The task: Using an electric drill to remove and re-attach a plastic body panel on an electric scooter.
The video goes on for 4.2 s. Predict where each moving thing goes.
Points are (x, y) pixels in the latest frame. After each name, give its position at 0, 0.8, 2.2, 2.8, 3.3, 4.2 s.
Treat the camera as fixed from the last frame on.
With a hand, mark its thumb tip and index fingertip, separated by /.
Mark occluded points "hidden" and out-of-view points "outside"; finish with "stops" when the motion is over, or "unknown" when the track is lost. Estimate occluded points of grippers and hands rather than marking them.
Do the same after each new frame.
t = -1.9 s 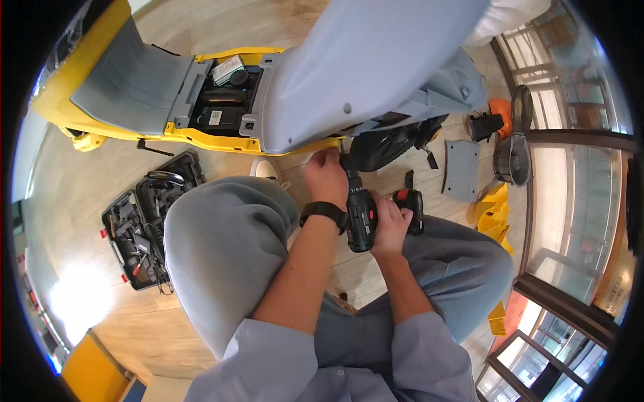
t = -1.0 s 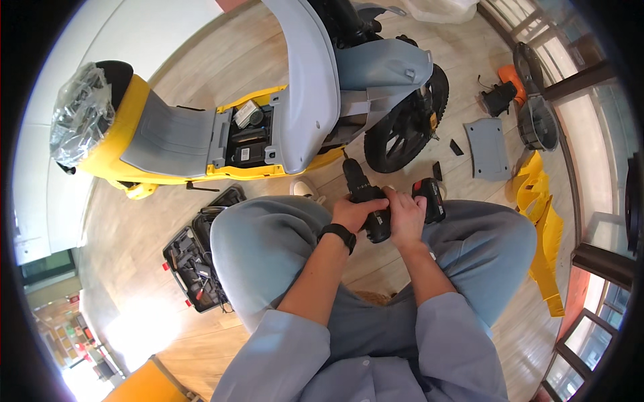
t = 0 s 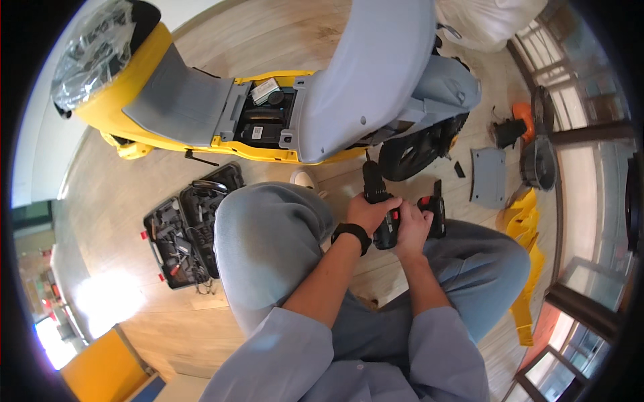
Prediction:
black and red cordless drill: (390, 210) (400, 216) (399, 221) (411, 222) (412, 220) (401, 204)
left hand: (398, 199)/(387, 202) (361, 158)/(361, 158) (365, 157)/(369, 161) (373, 155)/(373, 155) (373, 156)/(377, 153) (354, 163)/(351, 141)
right hand: (401, 216)/(399, 204) (404, 215)/(403, 200) (407, 223)/(404, 207) (403, 228)/(417, 211) (402, 225)/(417, 207) (397, 203)/(411, 197)

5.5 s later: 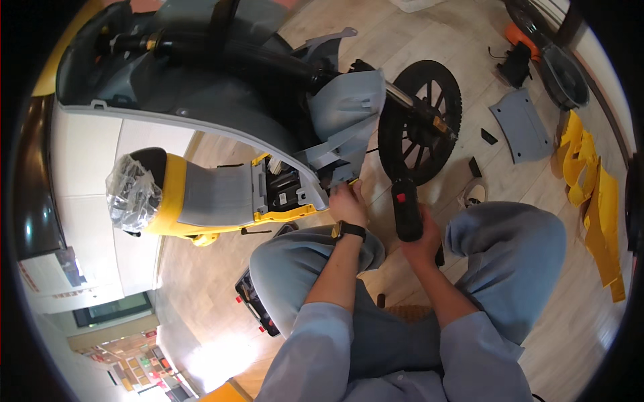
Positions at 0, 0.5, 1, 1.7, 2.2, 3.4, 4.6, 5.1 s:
black and red cordless drill: (408, 214) (411, 214) (403, 223) (411, 232) (406, 230) (402, 227) stops
right hand: (400, 222)/(412, 206) (403, 223)/(414, 205) (396, 232)/(406, 217) (398, 229)/(395, 228) (394, 233)/(385, 232) (386, 234)/(404, 215) (388, 239)/(383, 230) (388, 237)/(382, 230)

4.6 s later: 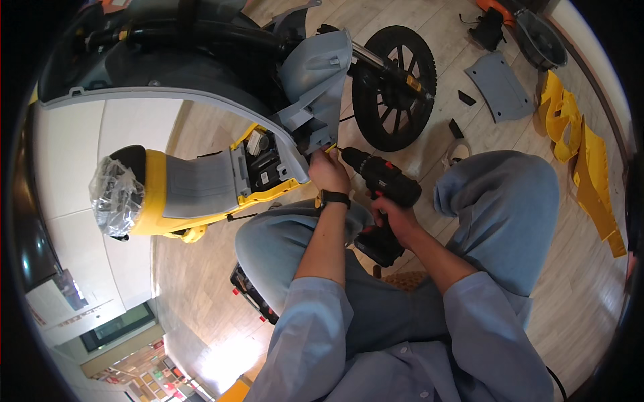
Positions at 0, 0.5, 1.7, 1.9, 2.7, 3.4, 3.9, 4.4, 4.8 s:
black and red cordless drill: (387, 193) (387, 195) (389, 192) (396, 182) (401, 173) (399, 177) (395, 183) stops
right hand: (375, 203)/(369, 196) (375, 201)/(369, 196) (395, 194)/(387, 175) (403, 179)/(391, 165) (404, 167)/(398, 158) (404, 170)/(396, 159) (402, 177)/(394, 167) stops

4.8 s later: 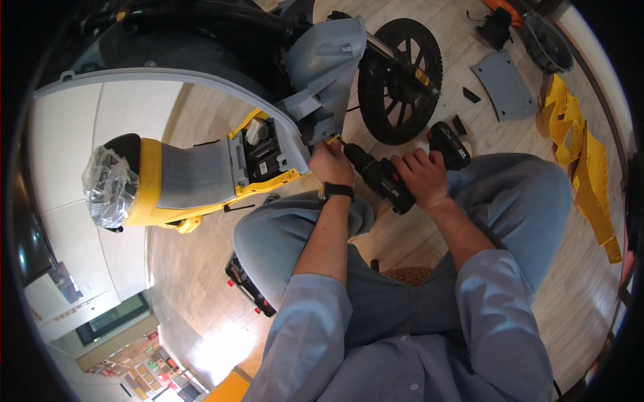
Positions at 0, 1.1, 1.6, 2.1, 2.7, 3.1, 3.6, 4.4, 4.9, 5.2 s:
black and red cordless drill: (399, 177) (420, 171) (513, 139) (540, 142) (543, 119) (583, 166) (494, 219) (481, 213) hidden hidden
left hand: (335, 141)/(329, 140) (338, 138)/(330, 134) (372, 151)/(348, 138) (408, 232)/(412, 224) (397, 206)/(395, 202) (379, 208)/(381, 205) (335, 246)/(338, 243) (337, 250)/(334, 249) (327, 250)/(326, 247) (313, 174)/(321, 184)
right hand: (405, 171)/(396, 159) (425, 166)/(413, 153) (512, 120)/(491, 109) (570, 115)/(547, 92) (568, 103)/(536, 64) (569, 174)/(578, 160) (487, 230)/(505, 216) (474, 221)/(491, 210) (488, 189)/(489, 192) (487, 97)/(482, 84)

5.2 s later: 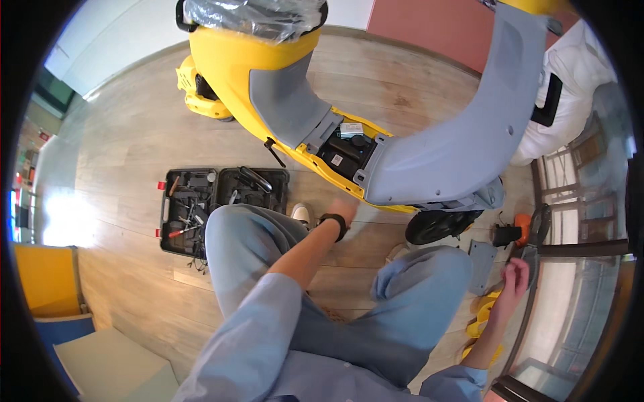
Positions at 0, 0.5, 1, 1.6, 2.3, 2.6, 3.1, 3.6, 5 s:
black and red cordless drill: hidden hidden hidden (445, 310) (390, 326) (407, 322) (506, 329) (476, 311) (447, 293)
left hand: (357, 202)/(348, 212) (344, 172)/(340, 184) (342, 178)/(329, 187) (310, 193)/(293, 194) (176, 239)/(177, 238) (194, 242)/(196, 243) (259, 264)/(256, 262) (279, 262)/(276, 261) (248, 216)/(240, 198)
right hand: (504, 268)/(506, 262) (367, 248)/(371, 241) (344, 259)/(342, 249) (505, 272)/(489, 269) (376, 327)/(394, 332) (395, 318)/(402, 324) (495, 329)/(499, 320) (499, 322)/(486, 295) (465, 310)/(439, 284)

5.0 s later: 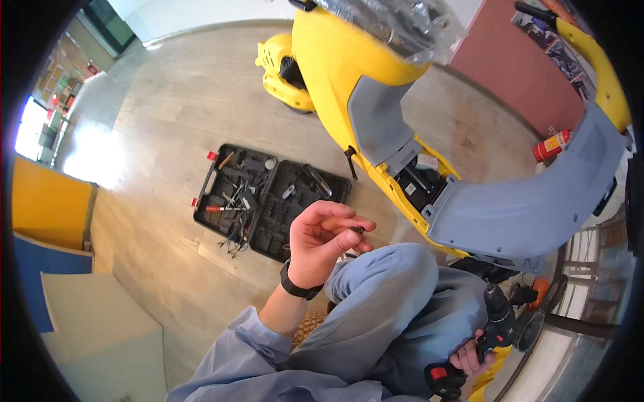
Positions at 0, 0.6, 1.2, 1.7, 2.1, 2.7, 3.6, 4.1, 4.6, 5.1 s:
black and red cordless drill: (485, 340) (488, 344) (501, 346) (509, 344) (505, 341) (505, 339) (504, 332) (520, 270) (463, 191) (468, 179)
small dark screw: (358, 230) (330, 203) hidden hidden hidden hidden hidden hidden hidden hidden
small metal screw: hidden hidden hidden hidden hidden hidden (321, 227) (400, 140) (395, 155) hidden
left hand: (355, 236)/(348, 214) (326, 211)/(323, 205) (314, 267)/(311, 264) (305, 263)/(301, 264) (310, 272)/(307, 270) (312, 268)/(311, 265) (315, 227)/(315, 223) (387, 142)/(396, 140) (394, 158)/(396, 158) (402, 164)/(398, 169)
right hand: (491, 357)/(479, 330) (493, 356)/(485, 332) (510, 361)/(507, 342) (519, 364)/(519, 341) (523, 355)/(522, 331) (519, 362)/(520, 334) (516, 354)/(514, 329) (516, 299)/(499, 259) (462, 200)/(448, 197) (464, 192)/(451, 188)

